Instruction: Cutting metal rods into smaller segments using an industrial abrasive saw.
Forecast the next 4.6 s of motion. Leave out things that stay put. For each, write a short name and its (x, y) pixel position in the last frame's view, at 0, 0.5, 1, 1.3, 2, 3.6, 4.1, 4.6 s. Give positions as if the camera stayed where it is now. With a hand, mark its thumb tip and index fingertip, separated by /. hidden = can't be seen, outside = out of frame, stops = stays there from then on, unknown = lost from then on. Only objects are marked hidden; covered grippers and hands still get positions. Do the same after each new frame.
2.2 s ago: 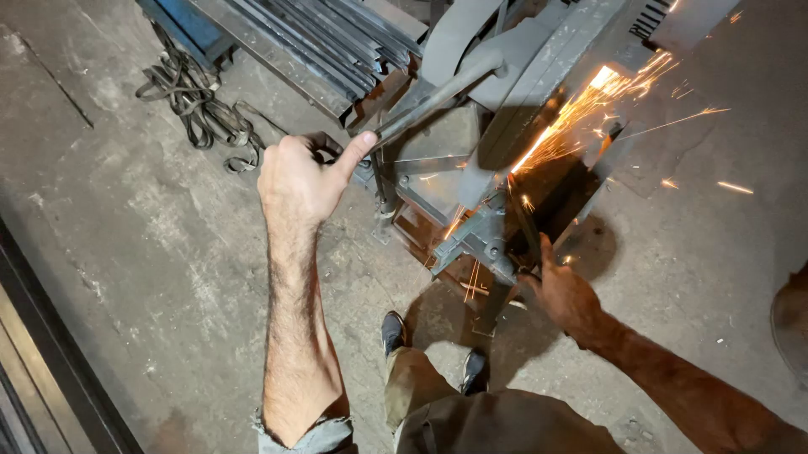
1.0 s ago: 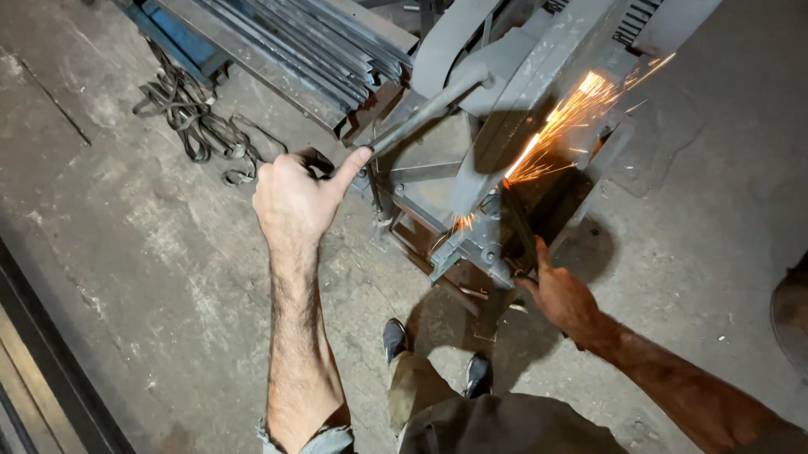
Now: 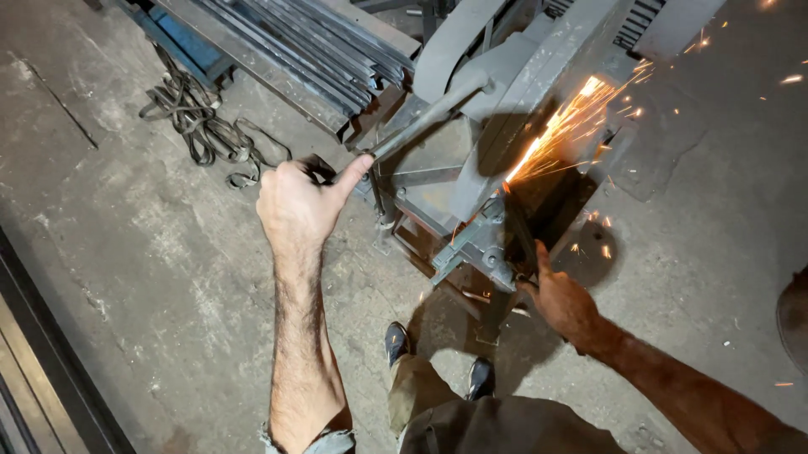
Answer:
abrasive saw head with lever: (518, 101) (516, 97) (515, 101) (518, 101) (519, 108) hidden (588, 4) (588, 4)
short dark angle iron: (524, 237) (521, 234) (520, 239) (521, 239) (523, 236) (498, 250) (489, 259) (489, 259)
left hand: (369, 162)/(322, 188) (367, 162)/(321, 185) (369, 164)/(323, 187) (370, 166)/(325, 183) (363, 180)/(331, 195) unknown
right hand: (519, 287)/(547, 239) (520, 285)/(547, 240) (518, 287)/(544, 241) (518, 287)/(544, 241) (518, 286)/(547, 241) (483, 253)/(515, 256) (348, 235)/(370, 241) (356, 221)/(366, 233)

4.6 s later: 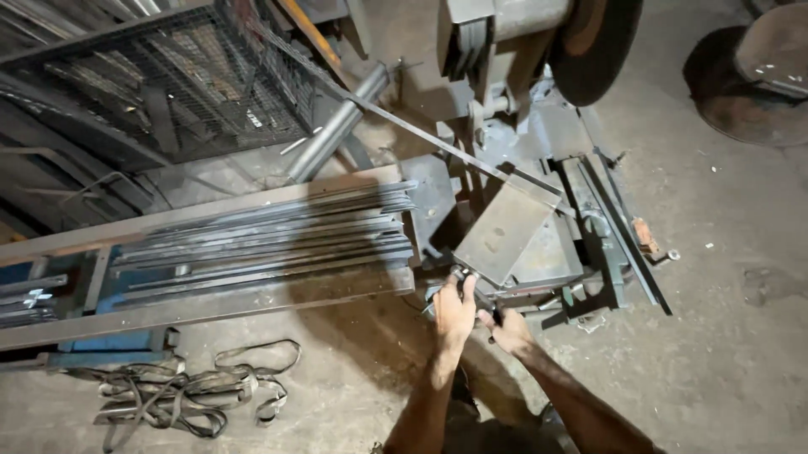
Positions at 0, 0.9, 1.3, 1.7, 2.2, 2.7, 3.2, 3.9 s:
steel vise T-handle: (465, 280) (460, 277) (465, 277) (481, 279) (463, 280) stops
left hand: (471, 273)/(465, 273) (440, 262)/(454, 280) (471, 291)/(451, 263) (471, 290)/(466, 269) (447, 262)/(459, 276) (445, 266)/(454, 274) (449, 268)/(469, 277) (459, 281)/(448, 297)
right hand: (480, 314)/(489, 315) (490, 303)/(497, 313) (489, 289)/(500, 298) (473, 287)/(495, 303) (484, 306)/(497, 318) (476, 283)/(491, 287) (477, 294)/(482, 302) (480, 292)/(483, 297)

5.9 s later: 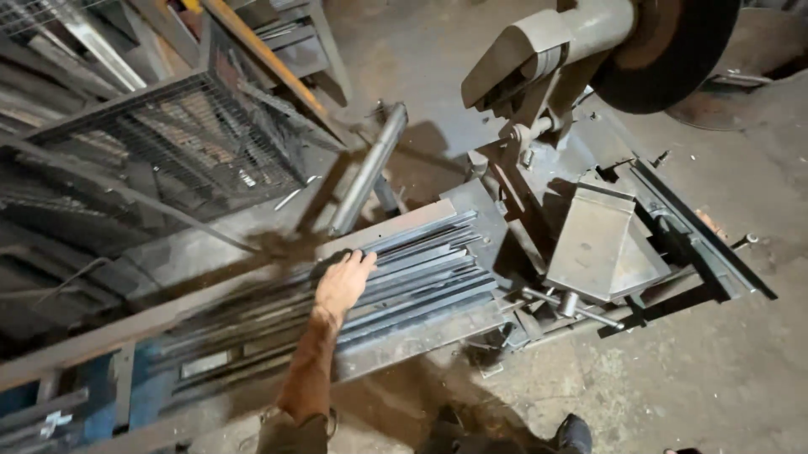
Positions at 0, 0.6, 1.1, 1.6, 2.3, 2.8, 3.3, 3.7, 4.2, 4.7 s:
steel vise T-handle: (568, 306) (568, 306) (568, 306) (568, 306) (568, 306) (568, 306) (568, 306) (568, 306) (568, 306) (550, 304)
long gray metal rod: (331, 265) (306, 265) (306, 265) (306, 265) hidden hidden hidden hidden hidden hidden
long gray metal rod: (347, 330) (315, 328) (320, 330) (357, 294) (487, 145) (484, 154) (478, 161) (496, 157) (508, 164) (506, 166)
left hand: (367, 270)/(370, 258) (355, 320)/(349, 313) (353, 315)/(349, 309) (366, 296)/(368, 295) (521, 161)/(525, 156) (506, 160)/(506, 157) (520, 173)/(518, 168) (558, 174)/(557, 174) (561, 183)/(561, 180) (551, 186)/(553, 180)

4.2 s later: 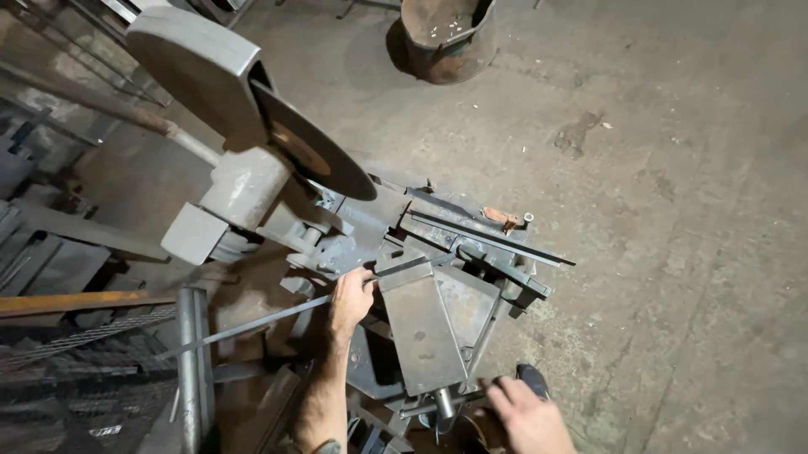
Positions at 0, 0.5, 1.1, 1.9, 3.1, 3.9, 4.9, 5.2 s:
steel vise T-handle: (446, 404) (443, 401) (444, 405) (449, 407) (447, 401) (419, 406) (435, 401) (436, 410)
left hand: (374, 280)/(373, 275) (372, 279)/(370, 272) (372, 280)/(373, 273) (372, 284)/(375, 279) (375, 280)/(373, 272) (381, 403)/(397, 390) (348, 396)/(378, 405) (361, 395)/(376, 405)
right hand: (495, 415)/(490, 378) (469, 409)/(466, 392) (462, 388)/(457, 399) (465, 391)/(470, 389) (441, 403)/(451, 416) (450, 410)/(461, 394) (479, 391)/(486, 392) (466, 406)/(481, 398)

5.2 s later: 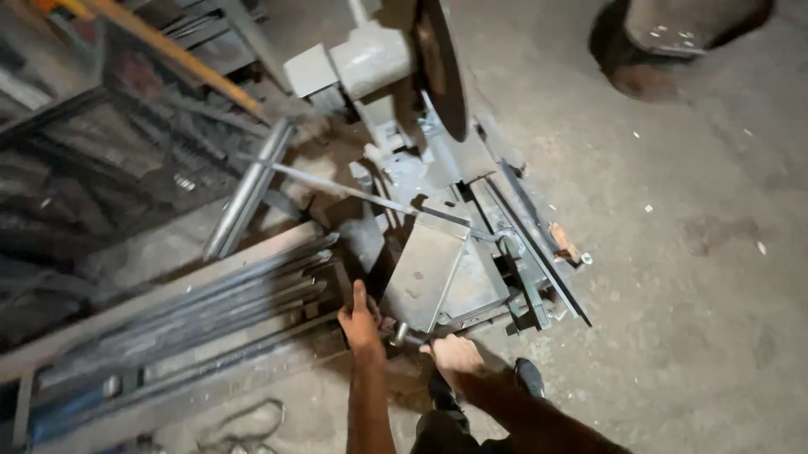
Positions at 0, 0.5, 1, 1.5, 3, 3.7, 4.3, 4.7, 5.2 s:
abrasive saw head with lever: (417, 53) (417, 53) (417, 53) (417, 53) (470, 105) (461, 126) (457, 148) (452, 153) (449, 147)
short dark angle iron: (539, 252) (539, 252) (539, 252) (545, 242) (589, 241) (581, 237) (590, 236) (570, 232) (572, 222)
steel vise T-handle: (401, 334) (410, 338) (412, 343) (409, 319) stops
left hand: (357, 280)/(363, 296) (363, 288)/(375, 309) (379, 307)/(384, 314) (393, 369)/(384, 353) (463, 372)/(541, 338) (590, 312)/(582, 285) (573, 314)/(506, 280) (561, 326)/(500, 312) (553, 309)/(496, 316)
right hand: (424, 350)/(440, 355) (435, 353)/(439, 353) (540, 312)/(558, 307) (555, 265)/(556, 242) (603, 257)/(600, 256) (613, 257)/(599, 232) (624, 249)/(597, 223) (605, 244)/(586, 222) (610, 240)/(588, 208)

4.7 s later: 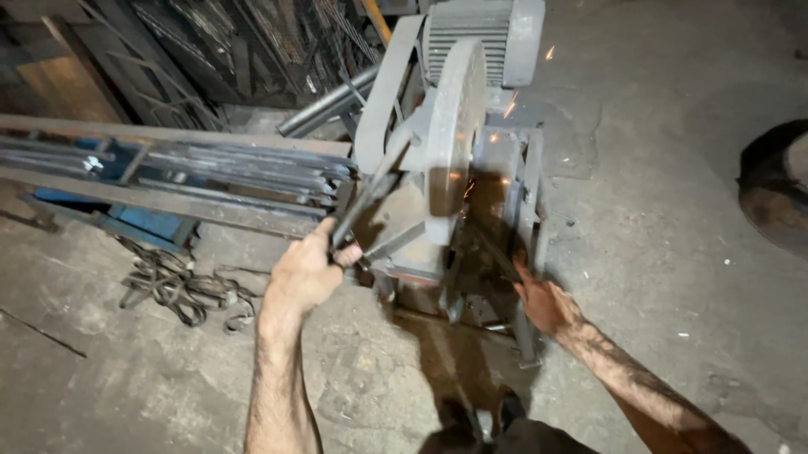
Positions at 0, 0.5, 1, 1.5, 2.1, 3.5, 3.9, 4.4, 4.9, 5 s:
short dark angle iron: (505, 262) (512, 255) (515, 248) (515, 247) stops
left hand: (359, 250)/(340, 222) (373, 245)/(342, 228) (364, 246)/(335, 245) (356, 246)/(330, 248) (381, 227)/(347, 240) (385, 227)/(346, 240) stops
right hand: (519, 287)/(521, 263) (524, 286)/(530, 252) (527, 278)/(529, 245) stops

